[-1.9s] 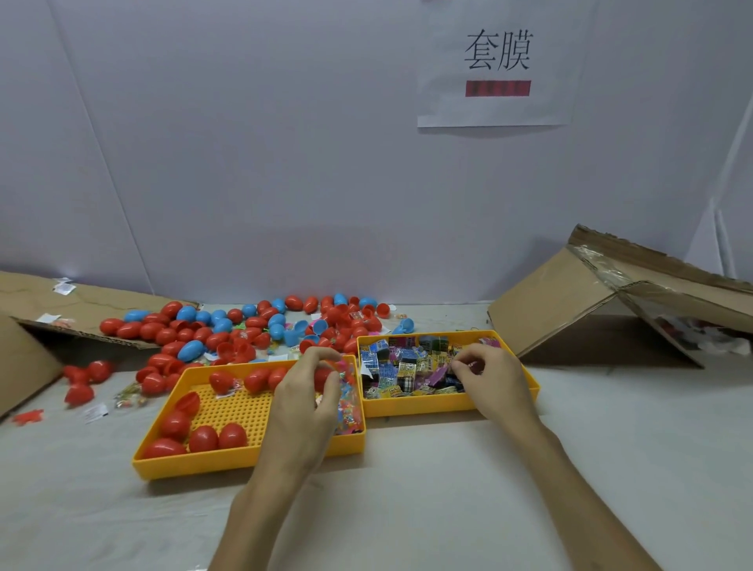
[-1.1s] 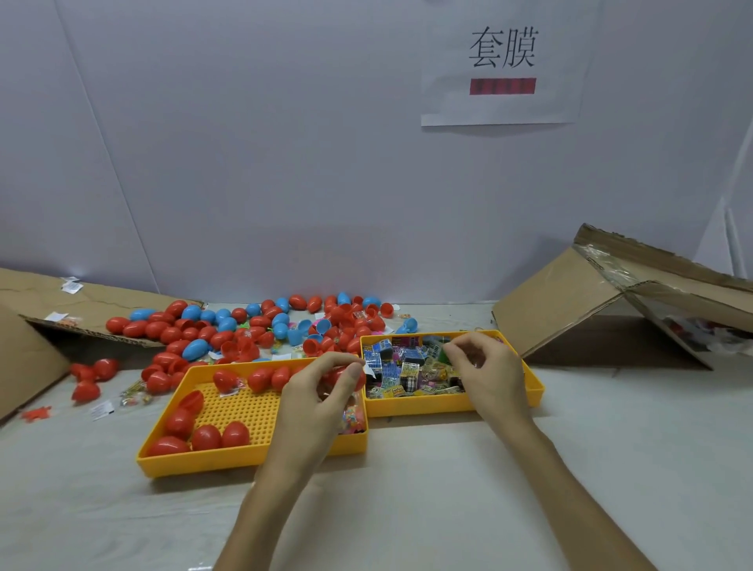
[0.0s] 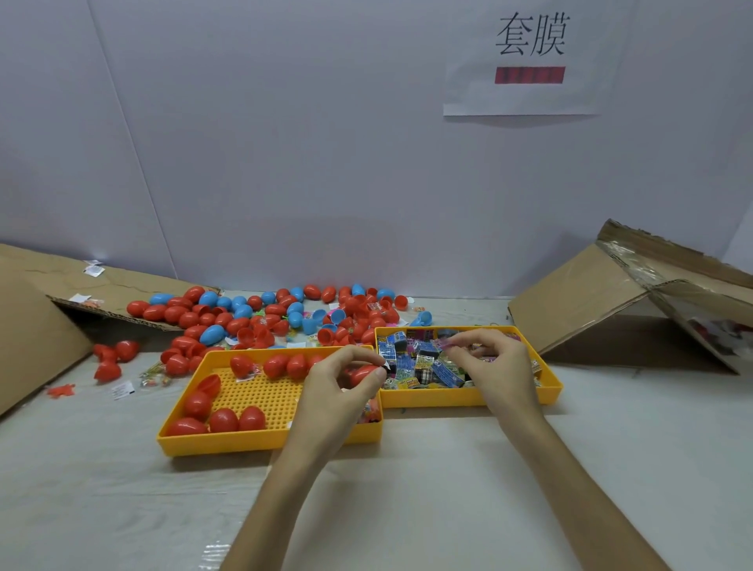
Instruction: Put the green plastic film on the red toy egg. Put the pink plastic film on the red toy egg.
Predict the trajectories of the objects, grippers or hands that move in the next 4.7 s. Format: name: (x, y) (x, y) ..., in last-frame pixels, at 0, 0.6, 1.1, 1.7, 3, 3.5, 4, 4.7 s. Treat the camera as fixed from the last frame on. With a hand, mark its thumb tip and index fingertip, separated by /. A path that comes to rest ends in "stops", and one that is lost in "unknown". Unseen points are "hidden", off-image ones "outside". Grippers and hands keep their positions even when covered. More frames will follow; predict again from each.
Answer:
red toy egg: (362, 376) (357, 381) (353, 376) (348, 375) (366, 347) (368, 346) (374, 358) (381, 364)
pink plastic film: (452, 350) (409, 347) (396, 353) (392, 359) (404, 348) (399, 345) (394, 351) (395, 359)
left hand: (384, 366)/(386, 360) (398, 363)/(395, 363) (391, 362)/(396, 365) (385, 356)/(387, 360) (368, 341)/(377, 323) (364, 344)/(362, 324) (380, 351)/(384, 334) (389, 355)/(392, 339)
right hand: (446, 346)/(447, 343) (410, 355)/(408, 347) (395, 364)/(396, 361) (402, 358)/(401, 331) (432, 343)/(412, 322) (428, 340)/(412, 324) (407, 351)/(405, 339) (396, 356)/(397, 343)

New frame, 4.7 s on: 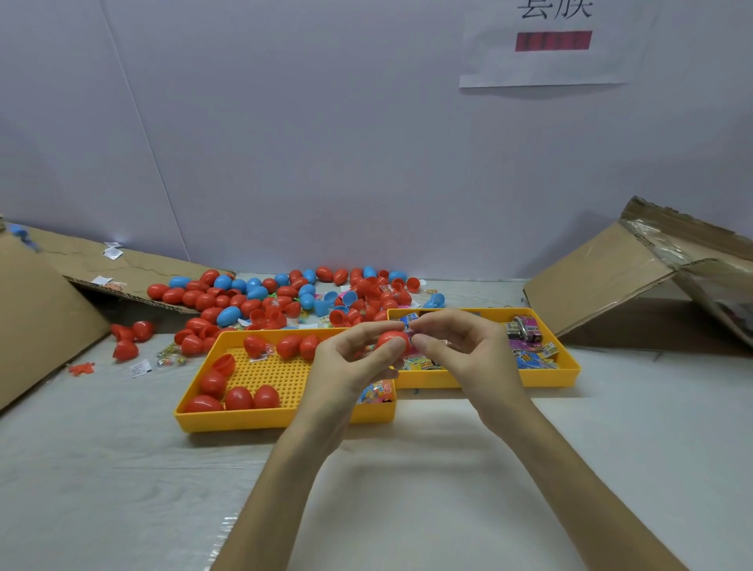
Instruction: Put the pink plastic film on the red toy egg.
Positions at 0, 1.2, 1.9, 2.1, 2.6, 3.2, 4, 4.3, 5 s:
red toy egg: (395, 344) (396, 339) (395, 345) (395, 346) (397, 352) (394, 337) (403, 329) (402, 328) (397, 326)
pink plastic film: (409, 339) (405, 335) (404, 342) (403, 343) (404, 349) (400, 324) (402, 316) stops
left hand: (403, 334)/(406, 318) (388, 324)/(404, 316) (393, 327)/(404, 322) (391, 327)/(406, 322) (398, 333)/(408, 325) (387, 323)/(391, 318) (390, 325)/(393, 319) (391, 328)/(400, 320) (391, 328)/(410, 325)
right hand: (410, 336)/(411, 323) (411, 336)/(409, 326) (409, 338)/(407, 332) (409, 339)/(406, 334) (406, 342)/(403, 337) (390, 350)/(407, 339) (410, 344)/(419, 317) (412, 342)/(422, 310) (405, 341)/(417, 309)

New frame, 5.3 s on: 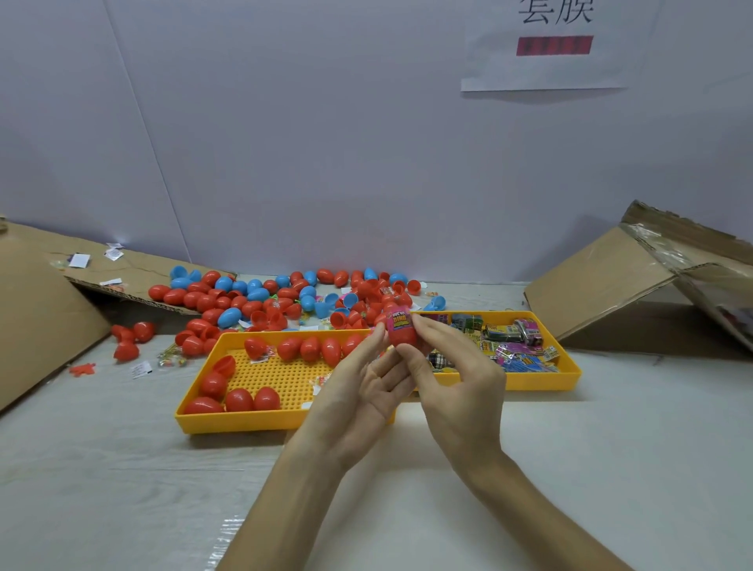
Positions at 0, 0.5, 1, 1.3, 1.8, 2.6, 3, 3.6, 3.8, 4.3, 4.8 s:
left hand: (394, 327)/(418, 327) (395, 327)/(429, 330) (394, 326)/(421, 323) (402, 326)/(423, 326) (389, 321)/(408, 328) (394, 325)/(404, 328) (390, 324)/(405, 327) (383, 315)/(410, 315) (383, 318)/(414, 323) (391, 323)/(418, 322) (402, 330)/(423, 325)
right hand: (406, 347)/(416, 317) (404, 347)/(418, 314) (405, 342)/(407, 310) (416, 331)/(407, 309) (410, 334)/(416, 337) (401, 346)/(412, 318) (408, 346)/(411, 318) (402, 347)/(409, 312) (404, 349)/(408, 320) (403, 351)/(403, 315) (413, 342)/(417, 309)

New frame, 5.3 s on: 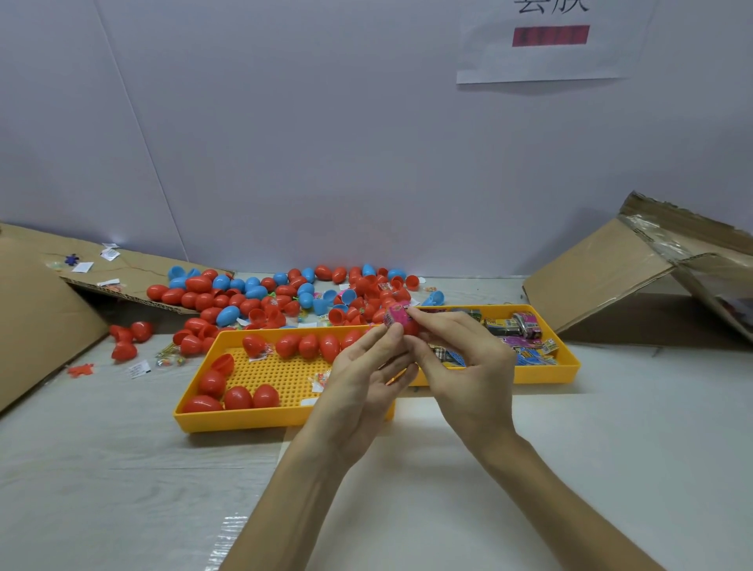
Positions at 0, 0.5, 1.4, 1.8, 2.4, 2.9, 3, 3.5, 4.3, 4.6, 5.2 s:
red toy egg: (404, 324) (401, 323) (399, 325) (390, 331) (395, 334) (400, 335) (400, 335) (404, 336) (389, 331) (386, 329) (393, 332)
pink plastic film: (399, 317) (397, 315) (397, 318) (389, 324) (392, 324) (399, 327) (399, 327) (403, 329) (387, 327) (382, 325) (390, 328)
left hand: (405, 323)/(419, 318) (394, 316)/(412, 315) (396, 320)/(411, 318) (391, 313)/(407, 314) (407, 317)/(416, 319) (417, 336)/(412, 308) (417, 337)/(412, 309) (422, 334)/(411, 307) (408, 329)/(394, 304) (402, 335)/(384, 306) (406, 332)/(403, 301)
right hand: (410, 337)/(415, 307) (409, 334)/(414, 303) (408, 336)/(410, 308) (403, 340)/(403, 329) (409, 338)/(408, 335) (416, 335)/(415, 338) (418, 334)/(416, 338) (420, 335)/(421, 335) (410, 337)/(409, 332) (392, 357)/(397, 308) (404, 347)/(404, 326)

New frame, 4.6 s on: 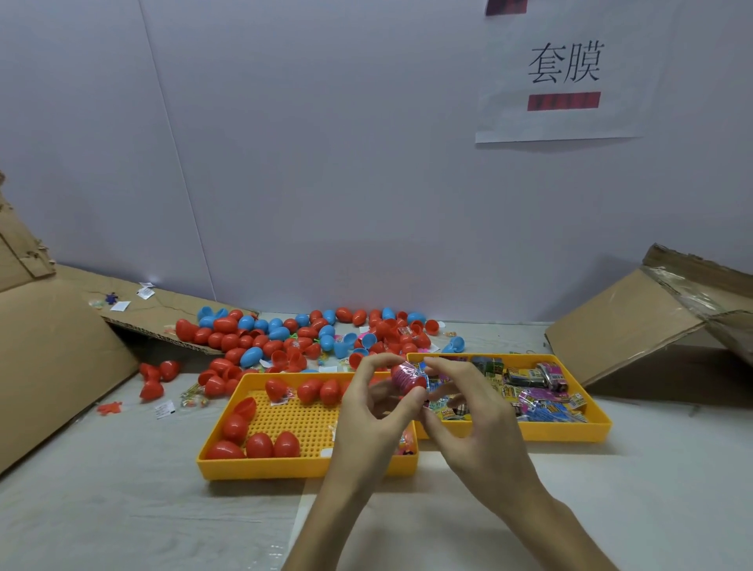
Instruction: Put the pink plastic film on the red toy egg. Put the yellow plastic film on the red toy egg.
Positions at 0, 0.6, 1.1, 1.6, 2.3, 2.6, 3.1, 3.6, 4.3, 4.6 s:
red toy egg: (409, 380) (416, 384) (416, 384) (439, 374) hidden hidden hidden hidden hidden hidden
pink plastic film: (406, 377) (414, 380) (414, 381) (439, 373) hidden hidden hidden hidden hidden hidden
red toy egg: hidden hidden hidden hidden (374, 388) (373, 396) (366, 396) (388, 391) (398, 407) (394, 409)
blue plastic film: hidden hidden hidden hidden (481, 406) (481, 406) (486, 408) (493, 390) (502, 381) (482, 383)
left hand: (425, 387)/(407, 357) (430, 385)/(426, 353) (431, 387)/(424, 363) (383, 387)/(379, 379) (386, 403)/(375, 371) (383, 403)/(377, 378) (374, 406)/(372, 381) (394, 383)/(401, 364) (380, 393)/(420, 404) (425, 389)/(436, 398)
right hand: (416, 410)/(421, 360) (427, 400)/(428, 379) (424, 402)/(428, 380) (450, 377)/(447, 361) (520, 379)/(509, 369) (505, 396)/(497, 395) (493, 399)/(492, 402) (507, 383)/(498, 372) (514, 384)/(517, 381) (486, 383)/(488, 374)

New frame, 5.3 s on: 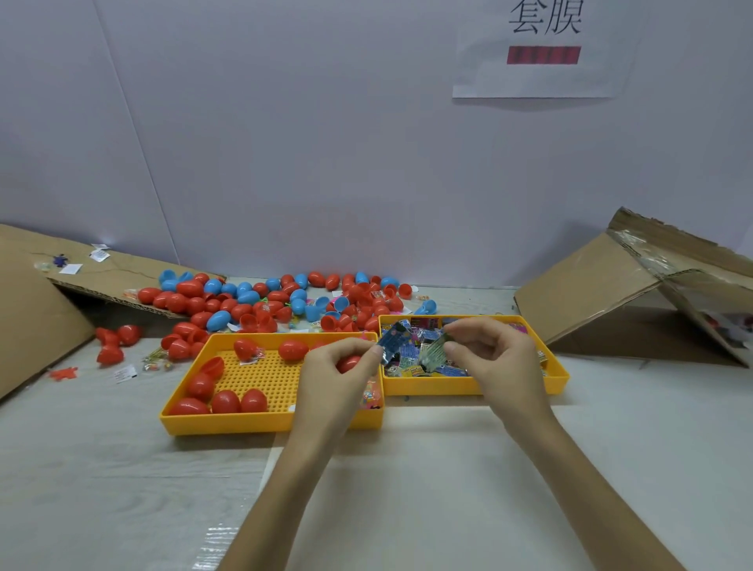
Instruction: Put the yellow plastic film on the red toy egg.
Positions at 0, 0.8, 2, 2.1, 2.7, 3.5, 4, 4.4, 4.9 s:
red toy egg: (349, 364) (360, 365) (364, 370) (364, 369) (364, 369) (374, 333) (384, 343) (384, 353) (395, 360)
blue plastic film: (393, 340) (426, 342) hidden hidden hidden hidden hidden hidden hidden
yellow plastic film: (434, 354) (405, 348) (410, 354) (410, 356) (406, 362) (410, 331) (408, 338) (406, 348) (420, 348)
left hand: (379, 343)/(389, 351) (391, 343)/(402, 364) (398, 350)/(406, 366) (396, 349)/(406, 366) (395, 355)/(406, 363) (368, 329)/(361, 315) (380, 326)/(393, 320) (385, 329)/(399, 323) (395, 339)/(402, 341)
right hand: (444, 345)/(446, 330) (422, 347)/(420, 349) (418, 353)/(415, 346) (416, 355)/(418, 347) (417, 360)/(408, 358) (432, 343)/(413, 317) (432, 346)/(409, 326) (429, 349)/(404, 333) (428, 349)/(420, 326)

